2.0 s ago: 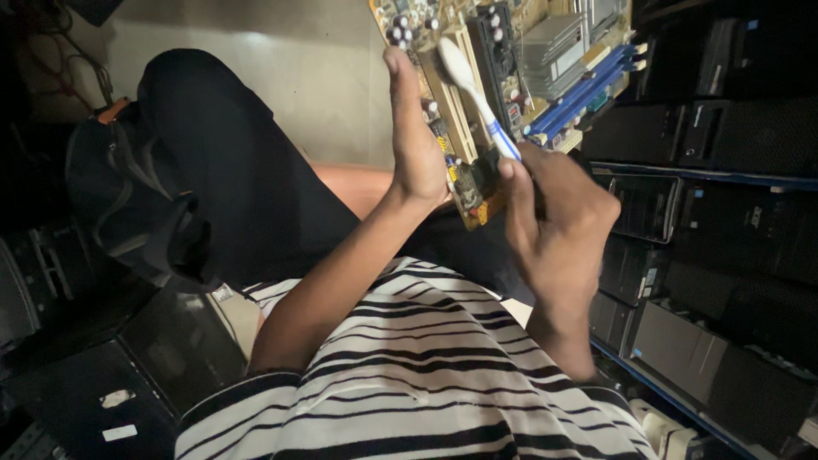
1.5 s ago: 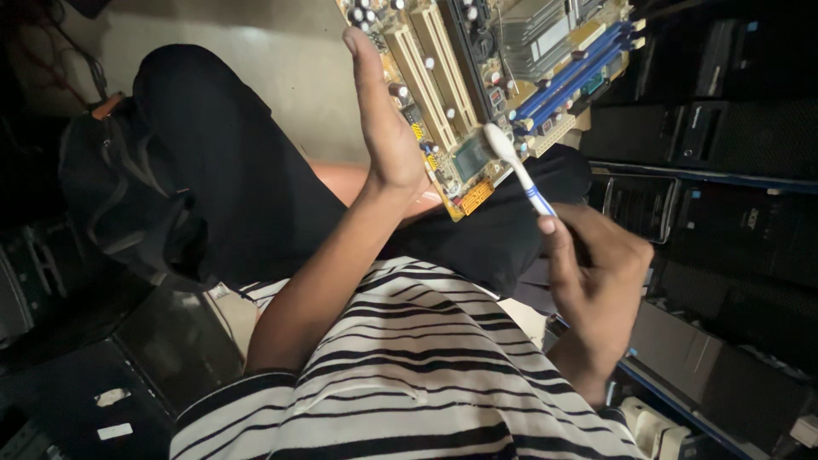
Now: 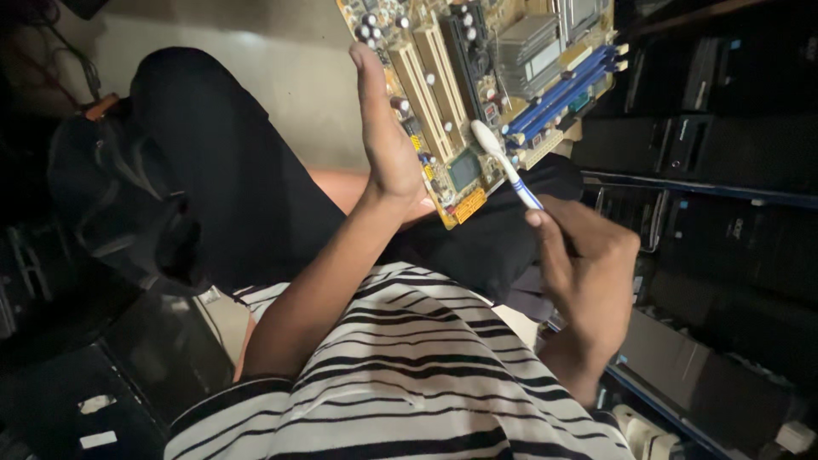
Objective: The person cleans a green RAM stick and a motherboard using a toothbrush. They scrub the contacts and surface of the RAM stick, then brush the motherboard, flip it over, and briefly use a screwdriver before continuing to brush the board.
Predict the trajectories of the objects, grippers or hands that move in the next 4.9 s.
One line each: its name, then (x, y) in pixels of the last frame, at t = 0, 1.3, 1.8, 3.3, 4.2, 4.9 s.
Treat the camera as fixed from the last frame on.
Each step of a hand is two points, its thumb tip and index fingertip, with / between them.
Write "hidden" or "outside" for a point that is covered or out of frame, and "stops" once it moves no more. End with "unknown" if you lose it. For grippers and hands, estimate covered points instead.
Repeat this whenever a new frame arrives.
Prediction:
yellow computer motherboard: (483, 70) (467, 71) (473, 74) (459, 69) (481, 84) (484, 78)
white and blue toothbrush: (516, 183) (533, 186) (522, 182) (519, 190) (526, 110) (576, 117)
left hand: (356, 58)/(435, 25) (359, 60)/(421, 35) (363, 61)/(421, 33) (354, 51)/(409, 43) (398, 78)/(437, 94) (434, 111)/(444, 89)
right hand: (533, 211)/(537, 199) (553, 214)/(559, 206) (541, 208)/(546, 199) (547, 213)/(552, 208) (539, 147)/(545, 142) (597, 135)/(602, 128)

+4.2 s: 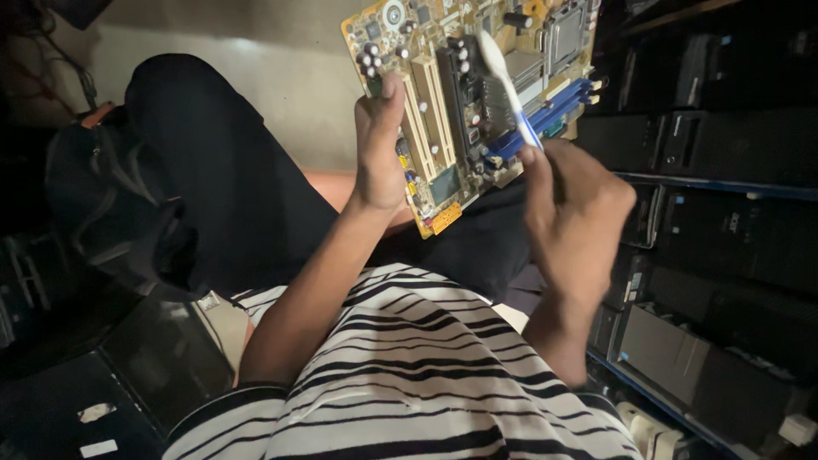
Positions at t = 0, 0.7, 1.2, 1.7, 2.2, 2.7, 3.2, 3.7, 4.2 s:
yellow computer motherboard: (476, 89) (478, 83) (485, 68) (508, 74) (513, 74) (515, 74) (509, 81) (507, 76) (505, 90)
white and blue toothbrush: (520, 115) (569, 122) (577, 66) (570, 70) (597, 83) (591, 72) (574, 70) (507, 109) (522, 69)
left hand: (392, 83)/(431, 99) (429, 116)/(439, 94) (431, 134)/(438, 115) (438, 154)/(450, 101) (437, 154)/(450, 131) (438, 154)/(450, 106) (437, 158)/(447, 137) (445, 154)/(438, 121) (445, 154)/(451, 143)
right hand: (533, 152)/(538, 147) (589, 141)/(594, 133) (636, 65)/(631, 51) (616, 68)/(625, 49) (631, 74)/(637, 52) (630, 68)/(641, 55) (638, 83)/(647, 71) (552, 88)/(563, 90) (555, 68)/(566, 68)

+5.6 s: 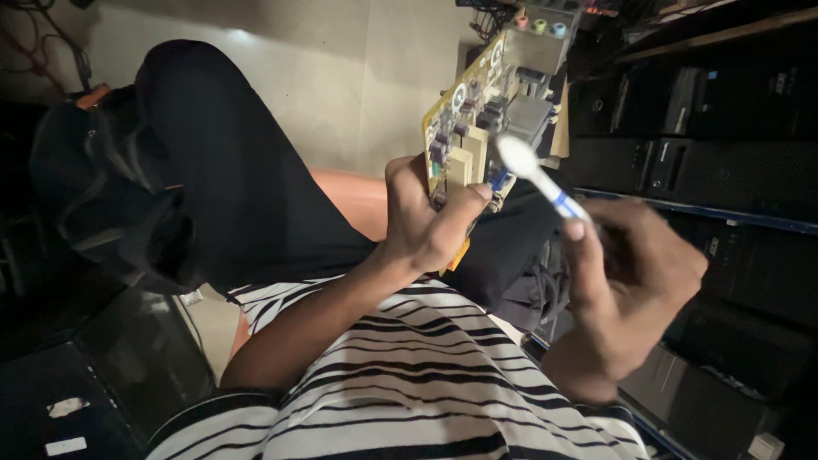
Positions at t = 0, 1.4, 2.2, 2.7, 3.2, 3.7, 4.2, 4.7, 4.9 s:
yellow computer motherboard: (492, 115) (499, 102) (495, 156) (516, 159) (547, 162) (543, 162) (549, 166) (547, 160) (534, 154)
white and blue toothbrush: (557, 197) (621, 150) (630, 142) (581, 272) (504, 287) (508, 277) (511, 270) stops
left hand: (479, 187)/(475, 194) (426, 153)/(436, 112) (436, 172)/(456, 117) unknown
right hand: (587, 210)/(583, 213) (597, 172)/(561, 146) (596, 156)/(570, 151) (587, 275)/(560, 247) (500, 284)/(507, 275) (502, 294)/(542, 277) (499, 297)/(531, 268) (496, 291)/(527, 263) (501, 291)/(532, 261)

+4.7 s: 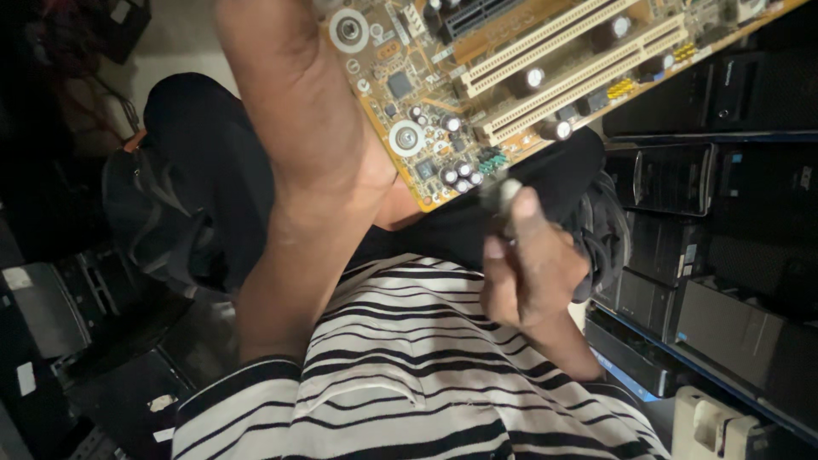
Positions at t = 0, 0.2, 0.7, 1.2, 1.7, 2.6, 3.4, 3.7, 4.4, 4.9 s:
yellow computer motherboard: (524, 57) (506, 53) (498, 50) (526, 60) (585, 71) (606, 51) (592, 61) (623, 55) (586, 42) (560, 69)
white and blue toothbrush: (507, 202) (510, 204) (507, 202) (481, 209) (586, 200) (609, 174) (683, 203) (630, 210) (632, 223) (643, 213)
left hand: outside outside outside outside (302, 3)/outside (304, 21)/outside (316, 38)/(303, 11) (325, 42)/(312, 14) (340, 50)/(324, 23) (364, 57)/(344, 29)
right hand: (505, 233)/(529, 192) (510, 232)/(533, 188) (501, 229)/(521, 181) (519, 264)/(511, 213) (627, 232)/(606, 191) (637, 212)/(622, 168) (655, 239)/(713, 192) (640, 244)/(657, 190) (641, 246)/(578, 212) (638, 232)/(659, 212)

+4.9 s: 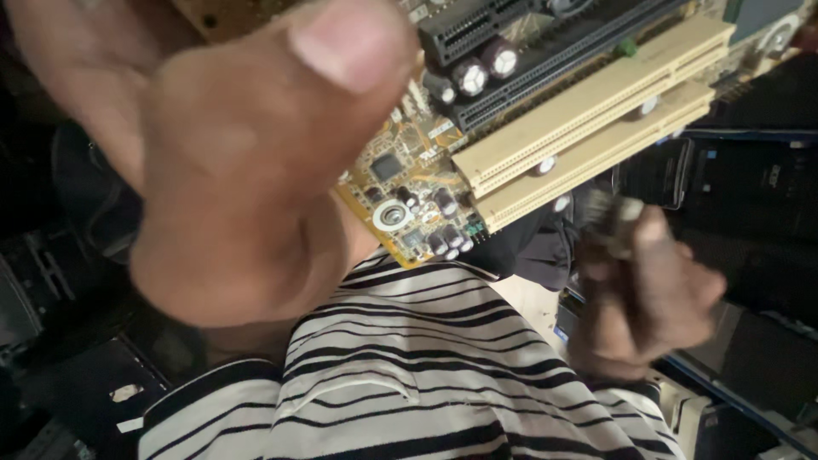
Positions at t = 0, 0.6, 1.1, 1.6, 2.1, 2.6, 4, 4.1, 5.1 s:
yellow computer motherboard: (524, 83) (512, 81) (521, 74) (524, 87) (515, 73) (515, 75) (513, 58) stops
white and blue toothbrush: (622, 226) (644, 244) (652, 197) (714, 247) (643, 211) (654, 187) (666, 164) (639, 158) (657, 234)
left hand: (305, 76)/(278, 47) (310, 83)/(284, 54) (333, 76)/(304, 48) (327, 103)/(298, 78) (327, 102)/(295, 83) (334, 109)/(303, 92) (355, 108)/(332, 102) (359, 108)/(336, 102) (342, 110)/(302, 43)
right hand: (619, 243)/(638, 229) (629, 252)/(683, 222) (646, 247)/(677, 227) (691, 238)/(770, 238) (618, 211)/(713, 190) (619, 205)/(698, 173) (651, 183)/(696, 138) (637, 180)/(678, 125) (648, 263)/(655, 211)

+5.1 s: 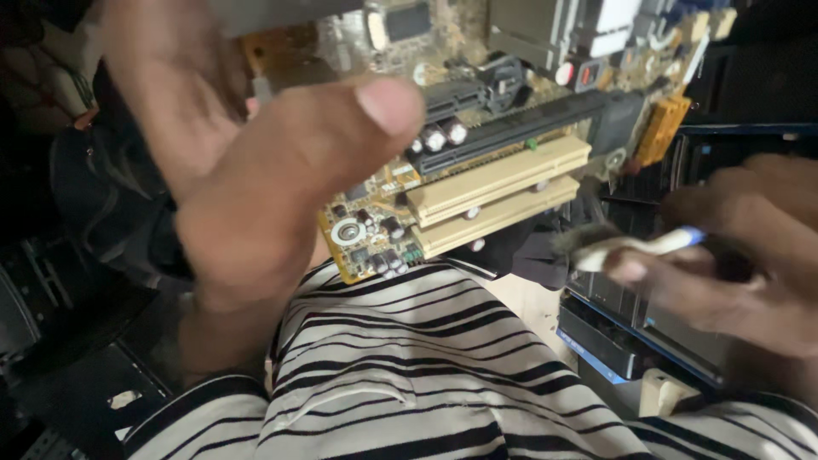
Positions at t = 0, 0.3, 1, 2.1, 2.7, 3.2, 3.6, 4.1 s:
yellow computer motherboard: (505, 89) (504, 108) (470, 101) (471, 106) (465, 106) (442, 113) (435, 120) (445, 119)
white and blue toothbrush: (658, 244) (595, 232) (621, 213) (695, 221) (666, 190) (520, 254) (502, 228) (522, 232)
left hand: (349, 136)/(313, 78) (384, 144)/(362, 73) (359, 117)/(328, 36) (318, 99)/(301, 62) (323, 95)/(273, 4) (392, 100)/(359, 88) (378, 93)/(329, 62) (386, 96)/(345, 63)
right hand: (651, 273)/(655, 222) (626, 231)/(594, 233) (590, 260)/(615, 267) (649, 215)/(650, 229) (637, 213)/(642, 221) (598, 325)/(548, 264) (537, 291)/(476, 239) (531, 289)/(481, 241)

